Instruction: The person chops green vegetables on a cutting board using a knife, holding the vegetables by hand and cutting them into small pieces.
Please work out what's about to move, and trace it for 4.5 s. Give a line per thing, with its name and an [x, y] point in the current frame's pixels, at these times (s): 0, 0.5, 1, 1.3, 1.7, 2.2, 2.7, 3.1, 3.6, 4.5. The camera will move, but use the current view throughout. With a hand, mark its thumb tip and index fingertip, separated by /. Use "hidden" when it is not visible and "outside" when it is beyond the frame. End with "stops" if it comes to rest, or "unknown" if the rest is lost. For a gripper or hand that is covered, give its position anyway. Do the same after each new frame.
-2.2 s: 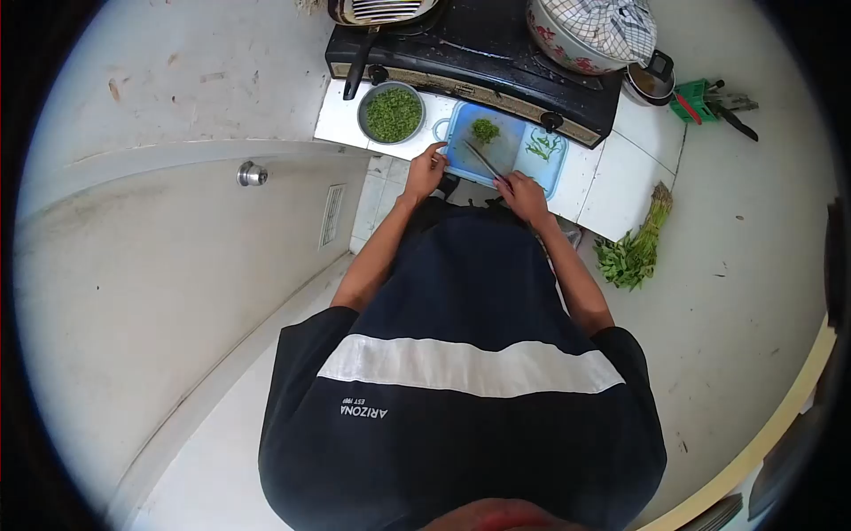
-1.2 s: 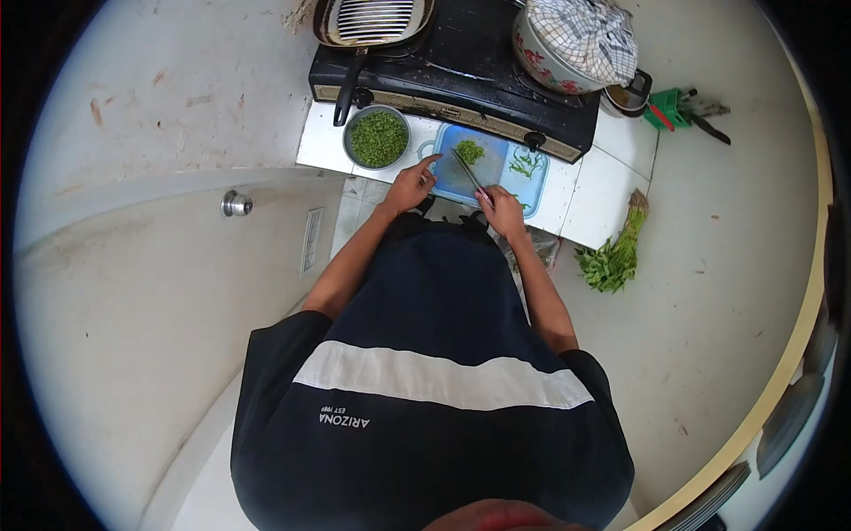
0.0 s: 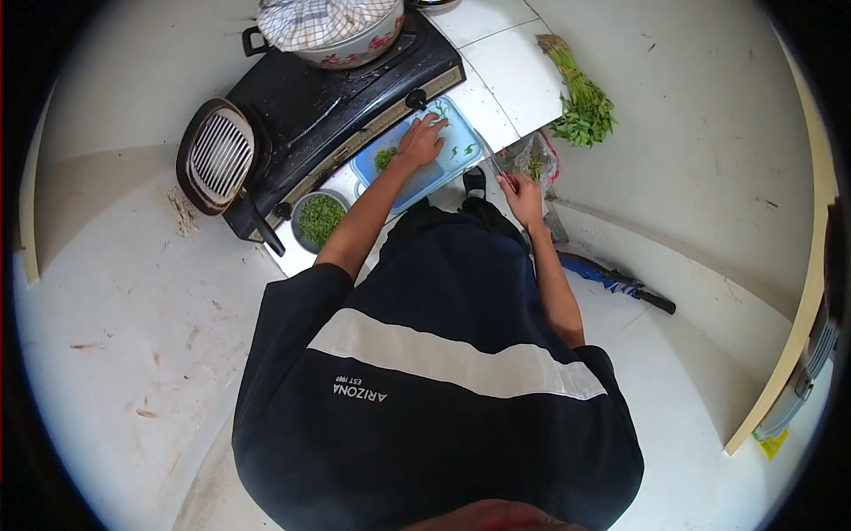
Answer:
kitchen knife with red handle: [497, 166] [513, 156] [517, 148] [521, 146] [519, 145] [521, 143] [510, 132] [467, 114] [453, 106] [436, 105]
small bunch of thin green stems: hidden hidden hidden hidden hidden [439, 111] [440, 124] [429, 139] [440, 141] [429, 143]
left hand: [442, 140]/[446, 121] [453, 136]/[450, 123] [449, 135]/[447, 118] [461, 141]/[458, 126] [444, 127]/[448, 114] [445, 119]/[442, 117] [439, 127]/[439, 125] [433, 138]/[432, 132] [436, 142]/[433, 135] [416, 147]/[417, 141]
right hand: [499, 178]/[510, 184] [517, 172]/[524, 178] [521, 164]/[528, 171] [524, 162]/[530, 170] [523, 159]/[529, 167] [524, 160]/[531, 168] [513, 147]/[520, 156] [469, 133]/[479, 131] [453, 137]/[456, 125] [441, 140]/[444, 133]

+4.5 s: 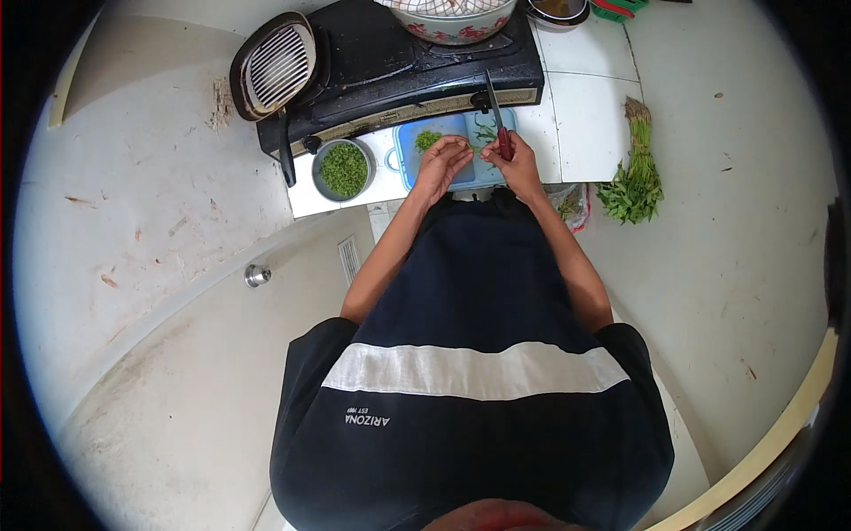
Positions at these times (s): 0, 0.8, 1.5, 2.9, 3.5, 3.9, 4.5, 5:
kitchen knife with red handle: [497, 117] [487, 114] [487, 122] [486, 124] [481, 129] [474, 130] [459, 138] [446, 156]
small bunch of thin green stems: [473, 149] [465, 148] [472, 156] [482, 147] [479, 157] [474, 160] [456, 166] [416, 157]
left hand: [459, 146]/[463, 141] [457, 147]/[455, 131] [462, 151]/[465, 148] [479, 153]/[480, 137] [480, 159]/[480, 152] [472, 164]/[473, 152] [454, 168]/[457, 165] [412, 158]/[416, 157]
right hand: [486, 151]/[492, 146] [478, 151]/[484, 143] [478, 158]/[487, 149] [489, 154]/[491, 145] [484, 160]/[487, 151] [480, 163]/[481, 154] [462, 168]/[463, 161] [444, 171]/[453, 176]

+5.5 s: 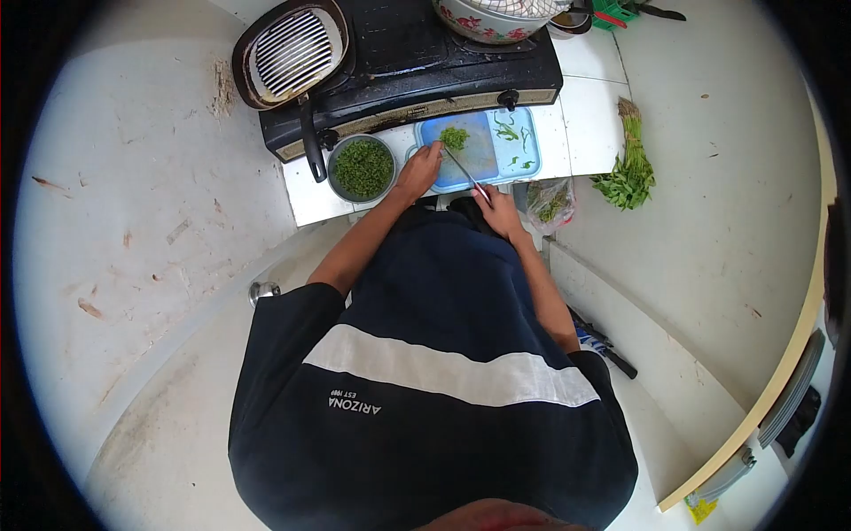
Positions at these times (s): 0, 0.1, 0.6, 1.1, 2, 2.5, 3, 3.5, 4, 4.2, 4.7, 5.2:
kitchen knife with red handle: [468, 177] [466, 174] [459, 176] [459, 175] [458, 177] [457, 177] [455, 177] [454, 178] [457, 183] [459, 181] [450, 179] [456, 181]
right hand: [474, 192]/[481, 193] [472, 190]/[478, 193] [469, 194]/[477, 195] [466, 195]/[478, 199] [469, 199]/[481, 202] [467, 199]/[480, 201] [464, 199]/[476, 203] [462, 200]/[475, 201] [464, 202]/[476, 203] [464, 199]/[476, 201] [455, 195]/[468, 198] [466, 204]/[479, 207]

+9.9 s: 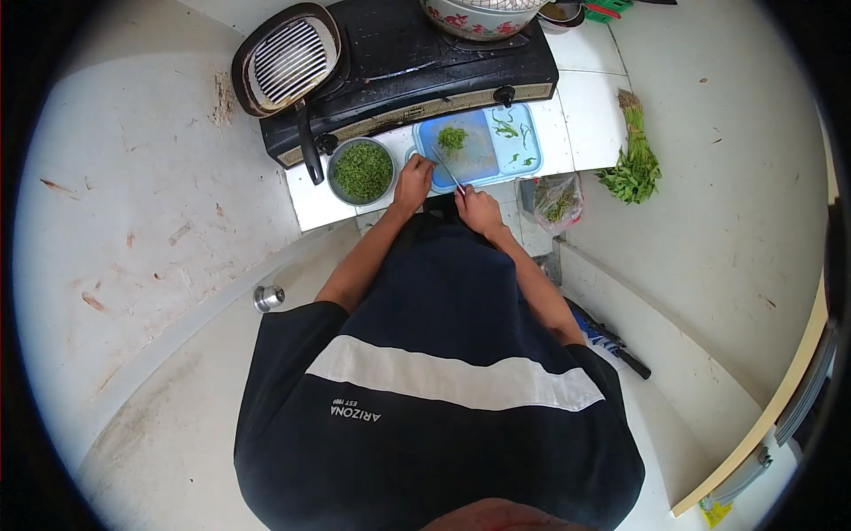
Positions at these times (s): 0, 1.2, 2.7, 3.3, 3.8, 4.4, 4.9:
left hand: [431, 168]/[433, 165] [431, 166]/[426, 163] [429, 167]/[428, 166] [430, 174]/[431, 169] [428, 181]/[431, 168] [424, 184]/[431, 168] [422, 189]/[431, 168]

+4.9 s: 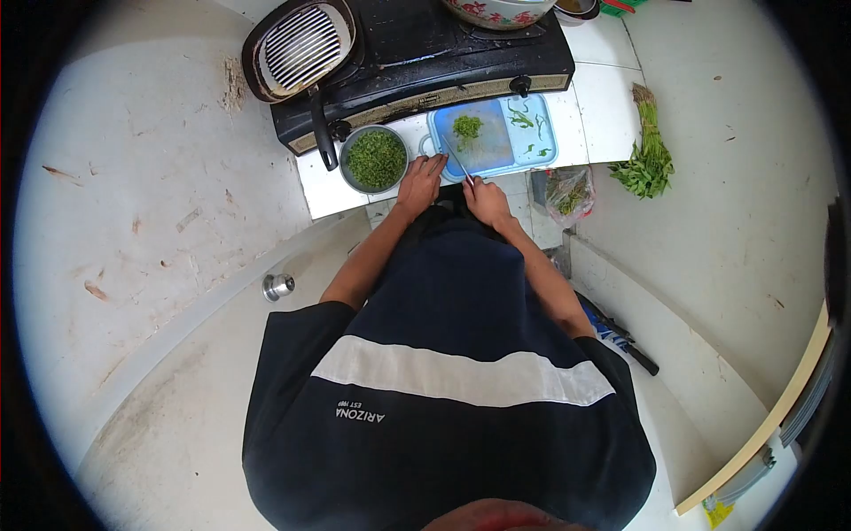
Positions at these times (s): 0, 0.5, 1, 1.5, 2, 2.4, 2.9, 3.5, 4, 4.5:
kitchen knife with red handle: [463, 169] [457, 167] [461, 164] [461, 170] [476, 156] [492, 157] [554, 158] [580, 160] [582, 151] [586, 149]
left hand: [436, 177]/[446, 156] [436, 177]/[447, 156] [439, 175]/[449, 154] [435, 178]/[446, 160] [454, 167]/[463, 143] [462, 155]/[462, 132] [507, 132]/[512, 118] [521, 140]/[526, 128] [525, 119]/[527, 112] [516, 121]/[520, 111]
right hand: [465, 183]/[476, 187] [460, 183]/[472, 185] [468, 183]/[481, 184] [468, 187]/[480, 189] [483, 171]/[494, 170] [503, 177]/[512, 176] [559, 175]/[565, 178] [582, 174]/[587, 180] [584, 165]/[589, 170] [589, 165]/[593, 169]

